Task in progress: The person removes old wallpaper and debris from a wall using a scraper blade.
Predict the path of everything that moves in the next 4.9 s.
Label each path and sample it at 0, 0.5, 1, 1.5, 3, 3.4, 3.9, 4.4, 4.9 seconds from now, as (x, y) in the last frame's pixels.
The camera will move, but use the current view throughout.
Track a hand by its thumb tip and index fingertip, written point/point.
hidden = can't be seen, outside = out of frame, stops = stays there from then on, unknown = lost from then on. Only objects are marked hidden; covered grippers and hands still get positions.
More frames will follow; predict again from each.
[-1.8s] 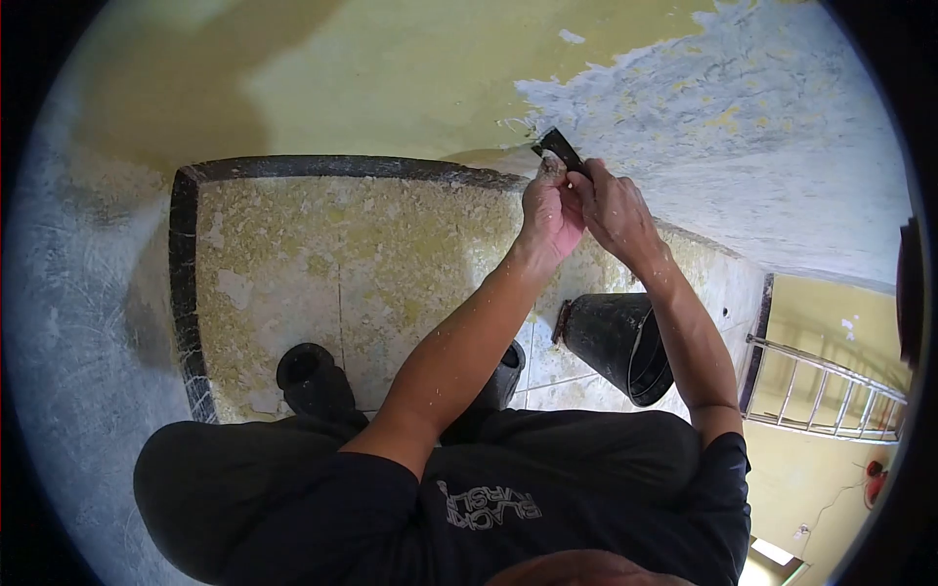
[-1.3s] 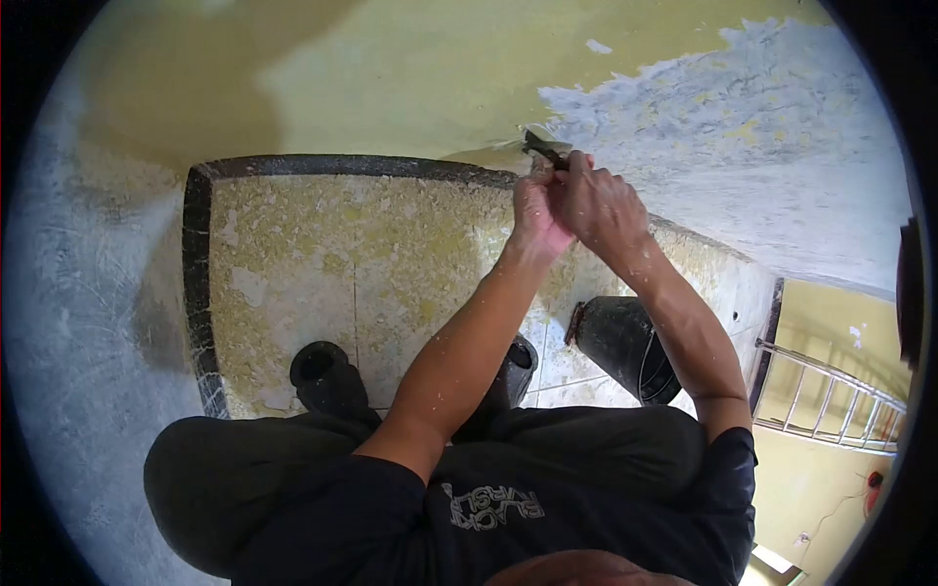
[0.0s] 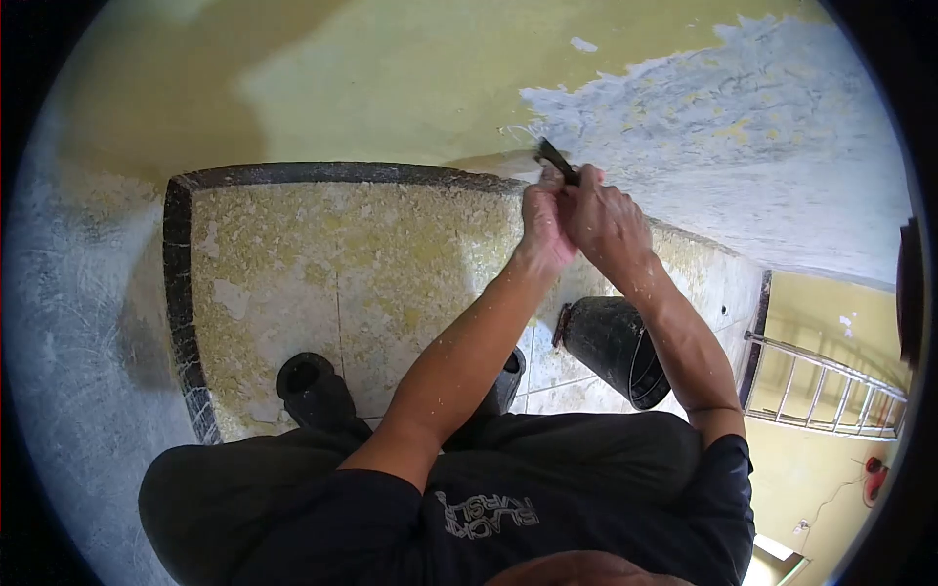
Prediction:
dark metal scraper: (560, 163) (542, 164) (550, 164) (562, 163) (524, 152) (553, 150) (568, 148) stops
left hand: (559, 165)/(584, 167) (546, 169)/(572, 167) (553, 171)/(573, 165) (560, 165)/(584, 163) (520, 156)/(547, 153) (546, 155)/(578, 156) (558, 154)/(587, 151) (560, 156)/(593, 158) (554, 154)/(584, 153)
right hand: (574, 191)/(588, 189) (561, 191)/(574, 189) (567, 187)/(581, 183) (578, 189)/(592, 186) (538, 181)/(558, 177) (570, 183)/(587, 181) (581, 178)/(597, 177) stops

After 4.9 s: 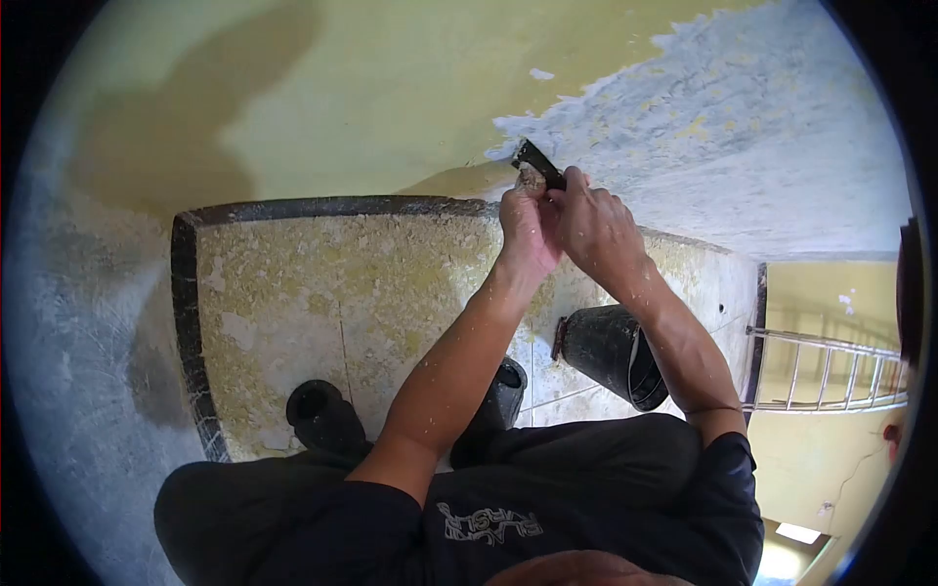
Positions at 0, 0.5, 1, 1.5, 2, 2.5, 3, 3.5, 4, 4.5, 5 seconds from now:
dark metal scraper: (544, 167) (530, 168) (525, 165) (530, 164) (529, 164) (520, 172) (497, 177) (529, 180) (502, 190) (525, 190) (535, 193)
left hand: (532, 174)/(560, 170) (520, 176)/(548, 169) (518, 177)/(548, 170) (526, 173)/(556, 169) (524, 179)/(555, 172) (514, 181)/(542, 177) (492, 179)/(521, 177) (518, 180)/(545, 180) (500, 193)/(523, 190) (528, 195)/(550, 194) (535, 194)/(557, 192)
right hand: (556, 196)/(573, 192) (543, 197)/(560, 196) (535, 195)/(553, 196) (545, 193)/(561, 193) (538, 196)/(555, 195) (533, 202)/(551, 200) (512, 204)/(532, 199) (538, 207)/(555, 199) (514, 217)/(533, 211) (540, 213)/(552, 209) (552, 212)/(562, 211)

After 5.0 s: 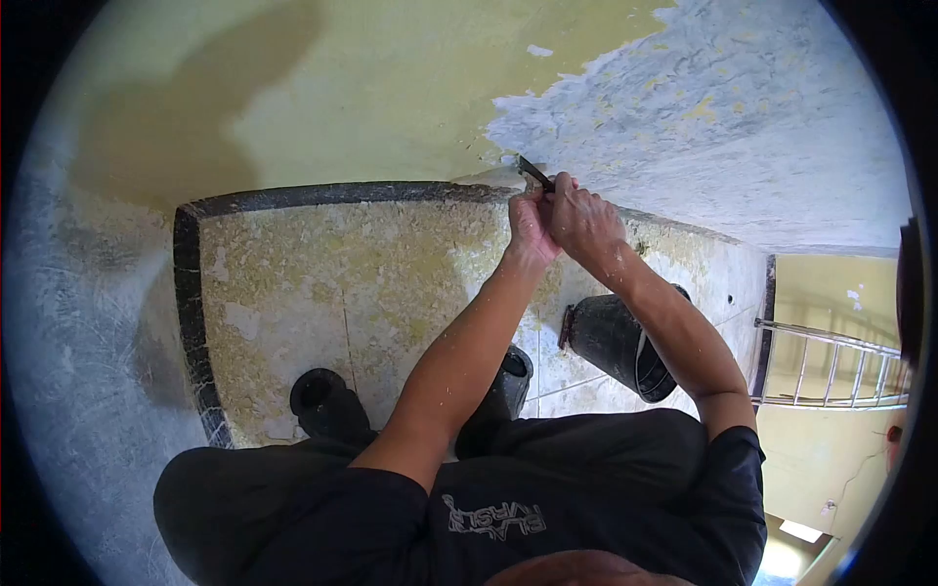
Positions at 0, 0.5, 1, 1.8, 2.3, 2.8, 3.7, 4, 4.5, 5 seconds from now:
dark metal scraper: (539, 177) (524, 180) (531, 184) (506, 186) (502, 187) (512, 191) (496, 193) (465, 190) (520, 186) (530, 172)
left hand: (539, 178)/(562, 177) (525, 183)/(546, 180) (530, 186)/(547, 181) (507, 189)/(526, 181) (501, 190)/(519, 182) (515, 193)/(534, 188) (498, 199)/(515, 192) (468, 195)/(484, 186) (510, 193)/(531, 186) (516, 176)/(544, 175)
right hand: (557, 197)/(567, 196) (540, 202)/(551, 201) (545, 200)/(555, 195) (530, 203)/(536, 201) (517, 205)/(524, 199) (523, 205)/(531, 202) (508, 211)/(515, 210) (479, 208)/(488, 202) (534, 212)/(543, 206) (535, 199)/(552, 196)

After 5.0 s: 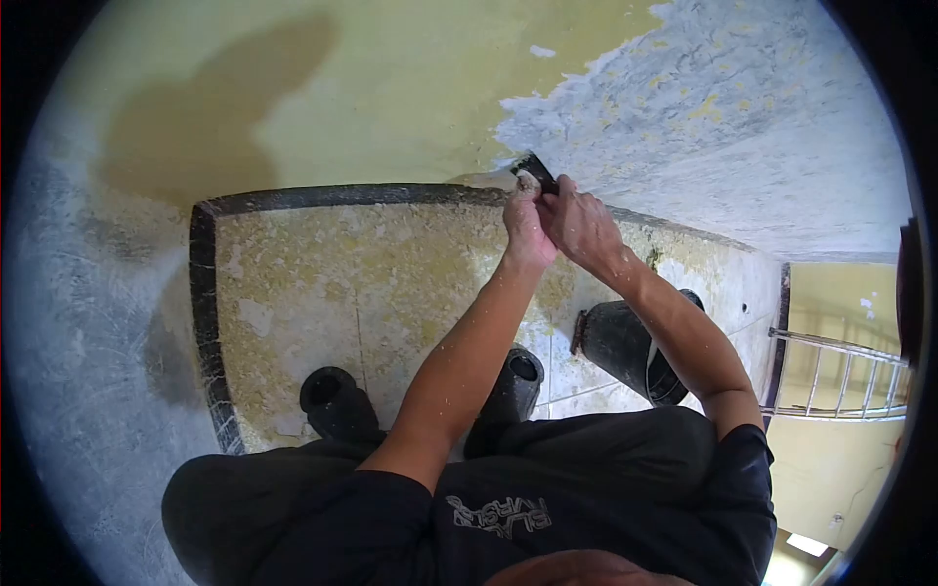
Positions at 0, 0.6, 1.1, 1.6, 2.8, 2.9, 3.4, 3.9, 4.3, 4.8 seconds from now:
left hand: (528, 179)/(556, 178) (530, 181)/(552, 181) (537, 186)/(557, 181) (528, 179)/(552, 174) (546, 184)/(570, 180) (542, 181)/(565, 177) (545, 186)/(567, 184) (521, 183)/(543, 171) (545, 186)/(567, 182) (535, 188)/(558, 184)

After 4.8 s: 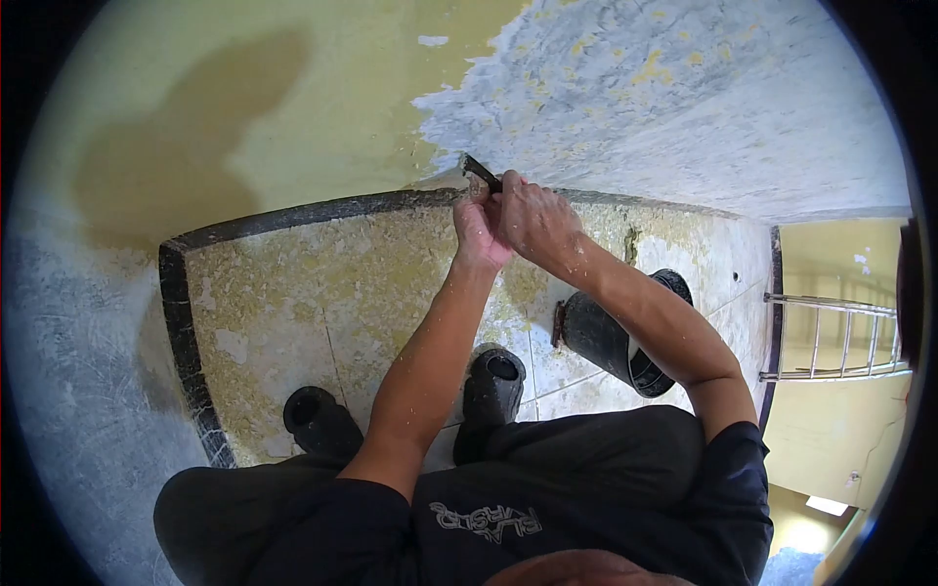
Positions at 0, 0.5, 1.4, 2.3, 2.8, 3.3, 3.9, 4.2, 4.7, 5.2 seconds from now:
dark metal scraper: (485, 174) (463, 172) (463, 167) (417, 187) (444, 186) (459, 181) (481, 171) (410, 165) (582, 168) (545, 139)
left hand: (484, 183)/(507, 176) (461, 177)/(484, 163) (461, 173)/(484, 162) (416, 187)/(438, 177) (436, 188)/(455, 178) (452, 183)/(470, 177) (476, 180)/(481, 175) (412, 163)/(436, 155) (568, 149)/(572, 155) (530, 118)/(523, 124)
right hand: (501, 200)/(516, 195) (489, 193)/(497, 187) (487, 187)/(500, 180) (436, 203)/(448, 191) (450, 207)/(467, 195) (466, 208)/(482, 194) (481, 205)/(502, 192) (427, 191)/(446, 173) (605, 174)/(561, 203) (551, 149)/(519, 169)

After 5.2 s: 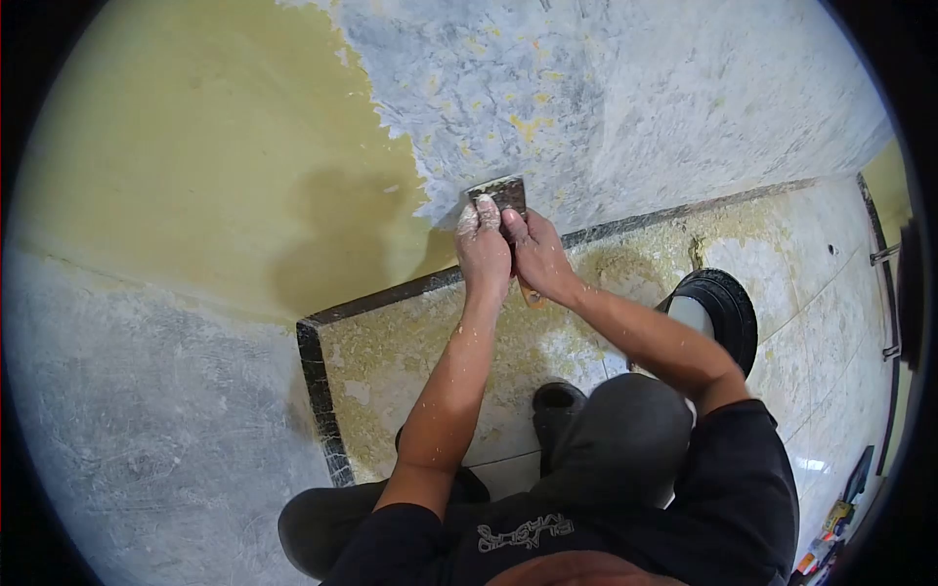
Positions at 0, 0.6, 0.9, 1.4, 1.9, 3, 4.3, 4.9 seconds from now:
dark metal scraper: (504, 207) (508, 215) (507, 212) (508, 206) (502, 209) (486, 225) (481, 201) (487, 187)
left hand: (483, 198)/(492, 200) (495, 209)/(497, 210) (489, 208)/(494, 213) (493, 196)/(505, 207) (486, 211)/(490, 214) (470, 219)/(481, 221) (465, 201)/(475, 204) (467, 186)/(474, 188)
right hand: (500, 215)/(497, 233) (512, 213)/(508, 218) (508, 211)/(502, 212) (510, 205)/(506, 209) (505, 209)/(502, 209) (486, 226)/(486, 227) (483, 202)/(479, 204) (488, 190)/(485, 188)

